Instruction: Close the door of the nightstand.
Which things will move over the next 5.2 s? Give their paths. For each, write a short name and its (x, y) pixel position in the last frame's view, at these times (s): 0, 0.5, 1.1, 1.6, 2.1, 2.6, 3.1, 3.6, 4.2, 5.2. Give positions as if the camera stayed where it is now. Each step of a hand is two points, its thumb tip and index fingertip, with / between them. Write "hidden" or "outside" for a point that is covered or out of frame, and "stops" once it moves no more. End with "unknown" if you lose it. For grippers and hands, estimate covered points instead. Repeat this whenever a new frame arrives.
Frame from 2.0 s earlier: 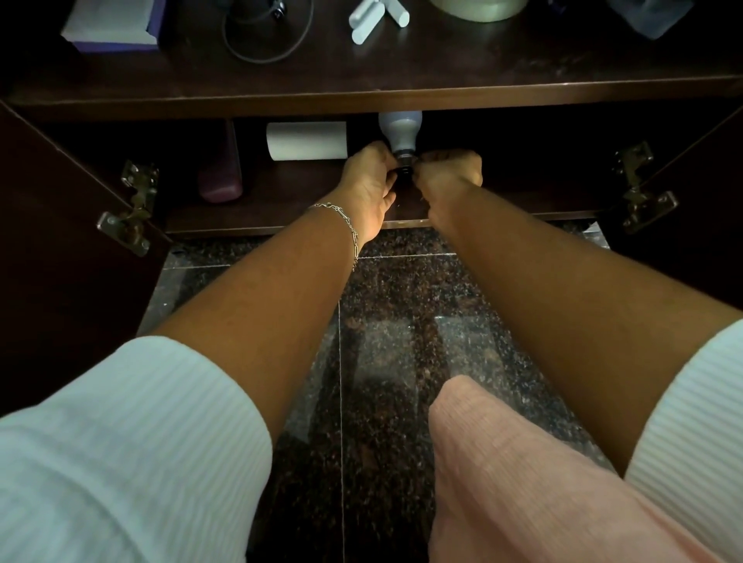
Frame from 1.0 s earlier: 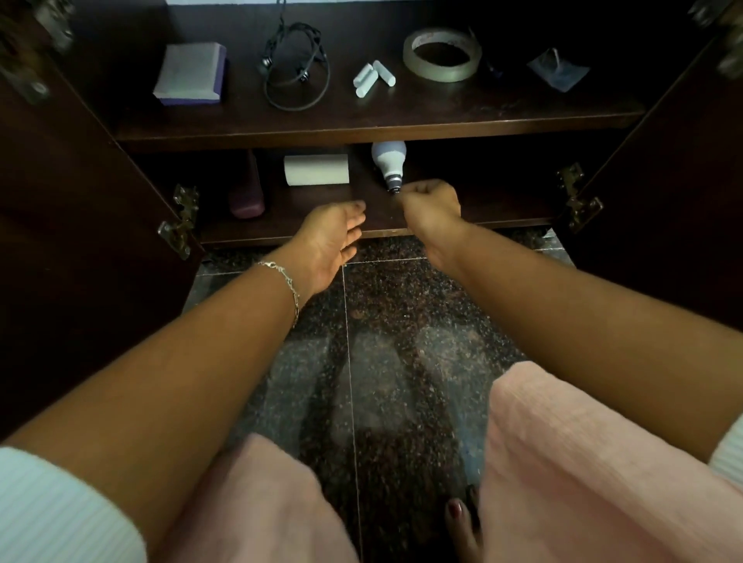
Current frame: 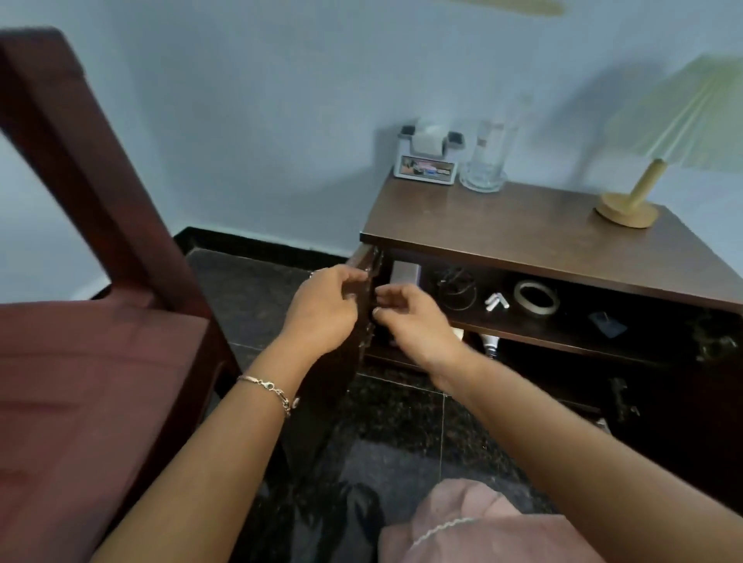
dark wooden cabinet door: (331, 377) (316, 388) (408, 402) (459, 362) (463, 320) (469, 311) stops
dark wooden cabinet door: (697, 424) (697, 424) (697, 424) (697, 424) (697, 424) (697, 424) (697, 424) (697, 424) outside (674, 410)
left hand: (354, 292)/(366, 266) (317, 312)/(328, 303) (411, 321)/(394, 288) (464, 320)/(459, 293) (446, 286)/(463, 266) (466, 273)/(471, 241) (475, 271)/(475, 243) (687, 350)/(698, 316) outside (662, 381)/(648, 363)
right hand: (374, 311)/(375, 289) (316, 346)/(318, 295) (404, 352)/(402, 312) (482, 312)/(470, 299) (495, 287)/(495, 253) (493, 280)/(496, 246) (511, 295)/(511, 247) (742, 342)/outside outside (665, 359)/(684, 364)

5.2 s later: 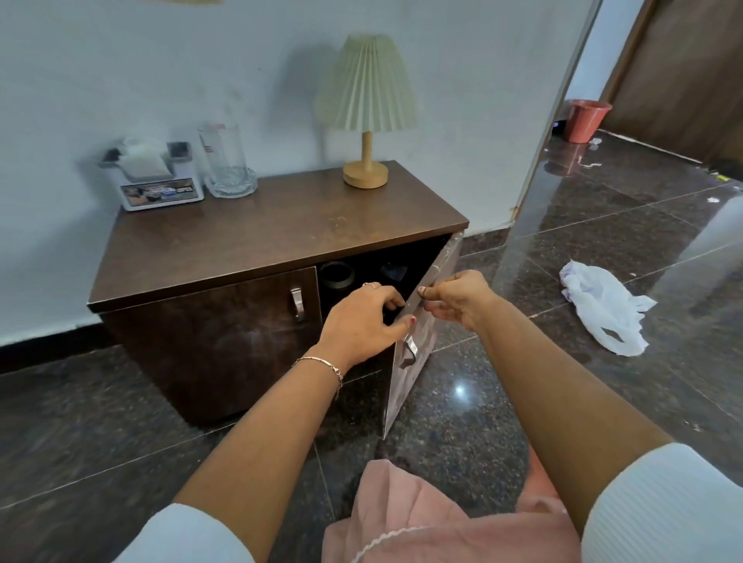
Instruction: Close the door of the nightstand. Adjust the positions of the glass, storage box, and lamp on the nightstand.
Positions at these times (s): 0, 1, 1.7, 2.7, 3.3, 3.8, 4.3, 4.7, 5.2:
dark wooden cabinet door: (418, 342) (405, 293) (334, 229) stops
clear drinking glass with coaster: (225, 160) (225, 160) (225, 160) (225, 160) (225, 160) (225, 160) (238, 158) (256, 159) (263, 158)
left hand: (413, 317)/(404, 306) (335, 286)/(338, 267) (318, 265)/(305, 234) (321, 268)/(308, 233) (255, 232)/(237, 218) (236, 199)/(217, 182) (228, 198)/(213, 182) (234, 201)/(236, 184) (245, 201)/(243, 180)
right hand: (418, 293)/(431, 290) (365, 268)/(363, 270) (353, 268)/(355, 239) (351, 265)/(354, 238) (270, 227)/(277, 201) (240, 201)/(260, 171) (229, 188)/(254, 172) (243, 184)/(269, 176) (255, 192)/(292, 166)

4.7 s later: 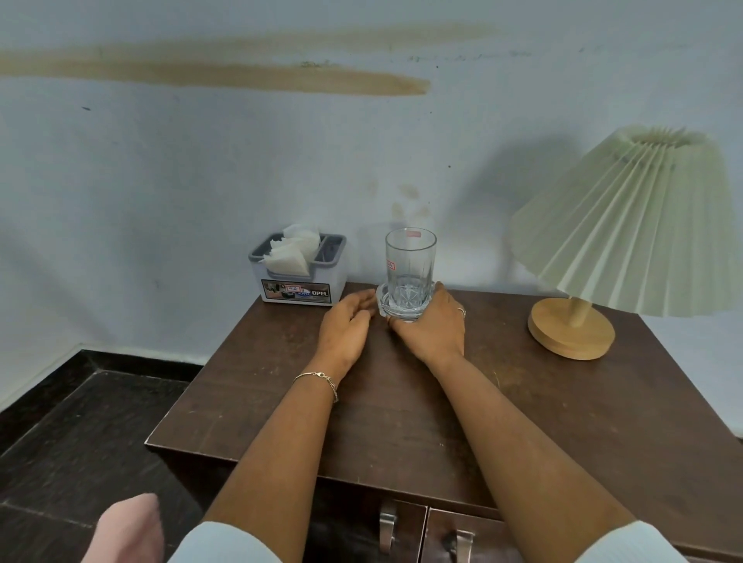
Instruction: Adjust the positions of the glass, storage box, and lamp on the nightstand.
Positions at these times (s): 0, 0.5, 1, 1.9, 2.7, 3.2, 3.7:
left hand: (364, 322)/(376, 298) (376, 326)/(385, 293) (286, 318)/(263, 299) (279, 316)/(256, 278) (517, 368)/(509, 331) (517, 359)/(512, 326) (511, 357)/(504, 322)
right hand: (380, 305)/(421, 291) (394, 312)/(455, 284) (323, 335)/(353, 294) (331, 324)/(356, 282) (555, 352)/(609, 332) (551, 336)/(620, 318) (538, 343)/(602, 327)

